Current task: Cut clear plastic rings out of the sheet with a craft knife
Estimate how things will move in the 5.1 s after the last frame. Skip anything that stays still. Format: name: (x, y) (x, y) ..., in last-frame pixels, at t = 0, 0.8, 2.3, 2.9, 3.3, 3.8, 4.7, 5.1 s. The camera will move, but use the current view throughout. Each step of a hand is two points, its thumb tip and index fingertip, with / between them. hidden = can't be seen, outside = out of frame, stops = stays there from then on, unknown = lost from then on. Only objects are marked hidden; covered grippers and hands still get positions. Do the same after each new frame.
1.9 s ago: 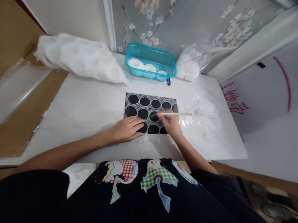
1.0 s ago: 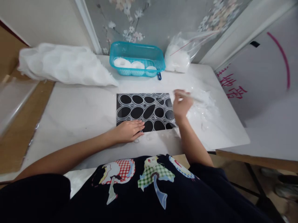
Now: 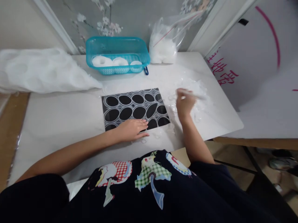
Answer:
white craft knife: (192, 95) (177, 121) (170, 97) (119, 100) (116, 102) (122, 114) (138, 101) (141, 84)
left hand: (148, 136)/(148, 128) (160, 136)/(161, 124) (143, 109)/(146, 102) (125, 124)/(122, 114) (127, 129)/(119, 116) (127, 130)/(119, 115) (129, 131)/(126, 116) (129, 134)/(127, 116)
right hand: (174, 99)/(167, 99) (163, 119)/(159, 119) (167, 104)/(161, 107) (111, 105)/(112, 107) (110, 108)/(110, 108) (114, 113)/(112, 113) (125, 108)/(125, 109) (135, 88)/(131, 90)

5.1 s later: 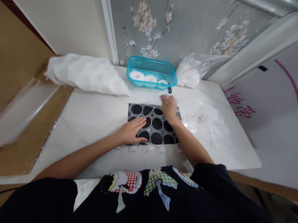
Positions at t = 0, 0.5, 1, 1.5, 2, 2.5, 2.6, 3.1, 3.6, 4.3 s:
white craft knife: (169, 99) (173, 113) (175, 105) (177, 116) (182, 120) (210, 110) (196, 115) (192, 118) (234, 96) (234, 111)
left hand: (147, 141)/(147, 124) (158, 140)/(158, 125) (156, 141)/(156, 125) (165, 139)/(167, 125) (165, 139)/(167, 126) (168, 137)/(169, 125) (172, 137)/(173, 125) (174, 137)/(175, 127) (180, 124)/(180, 115) (200, 117)/(197, 101)
right hand: (162, 101)/(157, 102) (159, 117)/(158, 117) (168, 108)/(164, 108) (170, 117)/(167, 118) (169, 119)/(166, 118) (194, 106)/(189, 106) (185, 113)/(182, 114) (179, 119)/(176, 119) (212, 92)/(208, 95) (215, 120)/(205, 121)

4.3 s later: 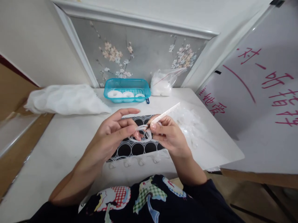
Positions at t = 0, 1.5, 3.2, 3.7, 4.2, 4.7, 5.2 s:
white craft knife: (164, 115) (161, 111) (170, 126) hidden (266, 119) (167, 93) (154, 95)
clear plastic sheet with ring pattern: (139, 147) (139, 147) (152, 85) (161, 112) (134, 131) (131, 126) (126, 127)
bunch of clear plastic rings: (141, 133) (135, 131) hidden hidden hidden hidden (138, 108)
left hand: (136, 125)/(139, 112) (129, 120)/(131, 106) outside unknown
right hand: (149, 125)/(149, 126) (150, 135)/(150, 132) (150, 124)/(148, 124) outside (206, 95)/(207, 93) (149, 92)/(148, 94) (145, 94)/(139, 100)

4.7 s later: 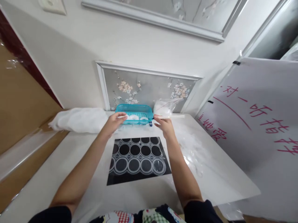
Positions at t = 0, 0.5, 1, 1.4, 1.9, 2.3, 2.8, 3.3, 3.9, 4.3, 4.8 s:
white craft knife: (169, 117) (158, 118) (158, 119) (142, 132) (134, 135) stops
bunch of clear plastic rings: hidden (147, 127) (133, 115) (133, 130) (135, 126) (139, 127) (141, 128) (140, 126) stops
left hand: (130, 116)/(127, 115) (149, 133)/(147, 131) (131, 113)/(127, 113) (138, 121)/(129, 110) (143, 128)/(137, 114) (145, 128)/(141, 115) (146, 128)/(143, 115) (140, 128)/(136, 112) (139, 132)/(134, 112) (139, 131)/(136, 111) (140, 131)/(140, 109)
right hand: (154, 116)/(153, 117) (152, 117)/(148, 121) (145, 128)/(143, 131) (141, 145)/(145, 149) (143, 127)/(137, 129) (147, 123)/(145, 126) (147, 123)/(142, 126) (148, 122)/(135, 120) (162, 116)/(139, 117) (163, 116)/(139, 117) (141, 127)/(139, 116)

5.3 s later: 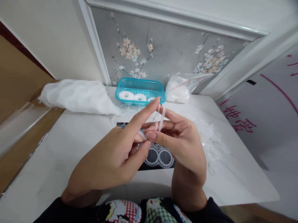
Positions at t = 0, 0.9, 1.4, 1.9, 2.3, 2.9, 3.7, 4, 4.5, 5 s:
bunch of clear plastic rings: (154, 124) (156, 124) (154, 122) (153, 120) (155, 124) (158, 131) (161, 129) (162, 130) (166, 130) (167, 130)
left hand: (147, 140)/(156, 100) (150, 137)/(150, 94) (145, 133)/(143, 88) unknown
right hand: (146, 134)/(148, 105) (148, 132)/(160, 97) (150, 134)/(157, 98) (145, 131)/(155, 97) (150, 138)/(149, 116) (166, 155)/(151, 102) (173, 151)/(158, 99) (174, 151)/(163, 99) (180, 149)/(165, 97) (186, 147)/(169, 94)

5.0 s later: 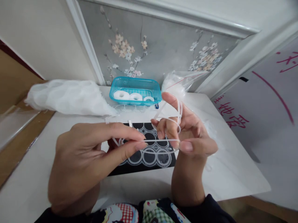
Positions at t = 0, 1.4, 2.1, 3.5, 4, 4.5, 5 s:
bunch of clear plastic rings: (163, 133) (156, 123) (149, 124) (154, 129) (155, 129) (155, 130) (153, 127)
left hand: (144, 132)/(142, 142) (137, 119)/(133, 88) (139, 130)/(124, 83) (151, 144)/(145, 149) (133, 140)/(128, 147) unknown
right hand: (183, 151)/(163, 94) (174, 115)/(172, 92) (144, 137)/(151, 92) (165, 123)/(158, 97) (174, 121)/(161, 95) (178, 125)/(164, 96) (177, 124)/(161, 98)

